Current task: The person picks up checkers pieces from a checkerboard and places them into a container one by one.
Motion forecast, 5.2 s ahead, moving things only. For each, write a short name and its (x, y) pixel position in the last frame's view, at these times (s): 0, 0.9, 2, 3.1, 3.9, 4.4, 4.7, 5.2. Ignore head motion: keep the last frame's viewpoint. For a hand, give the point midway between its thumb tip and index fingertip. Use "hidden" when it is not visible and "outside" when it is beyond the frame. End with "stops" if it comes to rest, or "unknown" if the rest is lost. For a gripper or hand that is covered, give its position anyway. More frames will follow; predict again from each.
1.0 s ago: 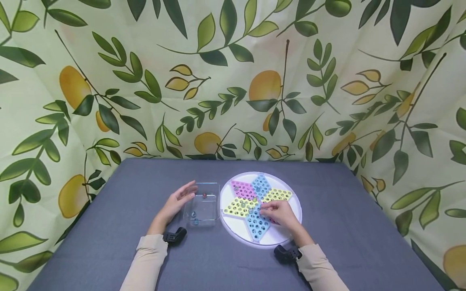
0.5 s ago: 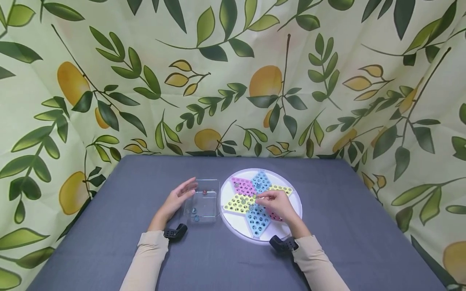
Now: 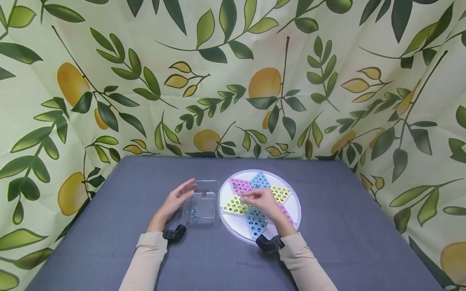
blue glass marble: (242, 197) (228, 198) (216, 204) (214, 209) (191, 216) stops
right hand: (244, 201) (229, 201) (216, 207) (214, 212) (216, 208) (228, 206) (235, 206) (247, 206)

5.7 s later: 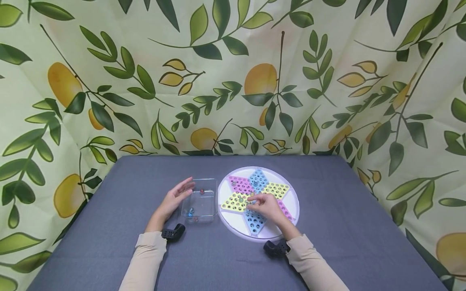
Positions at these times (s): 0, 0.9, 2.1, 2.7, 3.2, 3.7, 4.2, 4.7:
clear glass marble: (249, 202) (249, 202) (249, 201) (243, 197) (237, 197) (230, 199) (222, 199) (216, 202)
right hand: (250, 206) (250, 208) (250, 204) (245, 201) (238, 199) (230, 202) (223, 201) (215, 204)

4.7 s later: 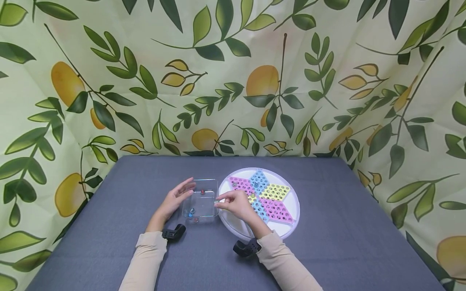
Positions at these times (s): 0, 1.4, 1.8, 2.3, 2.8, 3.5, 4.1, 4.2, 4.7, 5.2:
clear glass marble: (217, 202) (212, 208) (212, 211) (212, 215) (212, 215) hidden hidden hidden hidden hidden
right hand: (216, 205) (212, 210) (215, 208) (224, 204) (235, 203) (241, 203) stops

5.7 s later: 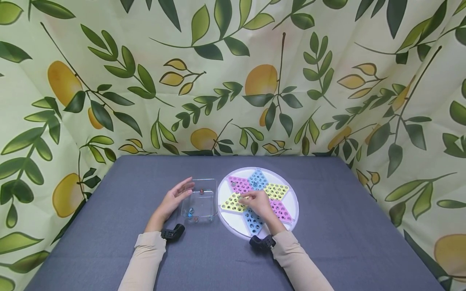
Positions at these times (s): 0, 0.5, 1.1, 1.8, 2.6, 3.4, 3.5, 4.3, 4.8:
greenish glass marble: (240, 198) (236, 197) (230, 197) (221, 199) (213, 201) (213, 205) (214, 206) (203, 202) (203, 202)
right hand: (241, 201) (237, 199) (231, 199) (222, 201) (214, 204) (212, 207) (212, 207) (213, 208) (227, 199)

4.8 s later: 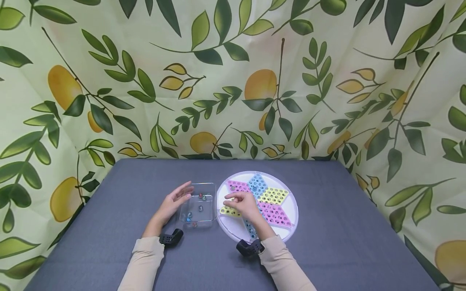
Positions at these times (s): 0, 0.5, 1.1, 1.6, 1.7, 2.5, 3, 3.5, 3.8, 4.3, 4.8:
yellow glass marble: (251, 201) (251, 201) (251, 201) (252, 200) (252, 200) (252, 200) (249, 196) (243, 197) (239, 198) (231, 201) (225, 204)
right hand: (226, 203) (243, 199) (254, 198) (254, 199) (253, 199) (254, 199) (250, 197) (244, 198) (241, 200) (233, 203) (226, 206)

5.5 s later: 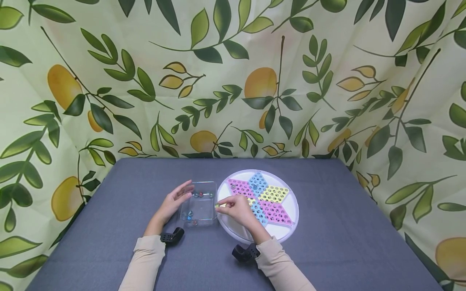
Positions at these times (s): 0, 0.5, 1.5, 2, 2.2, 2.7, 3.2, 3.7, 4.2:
yellow glass marble: (217, 207) (214, 210) (198, 205) stops
right hand: (218, 209) (213, 212) (214, 211) (218, 208) (220, 206) (227, 200) (240, 192) (250, 190) (256, 188)

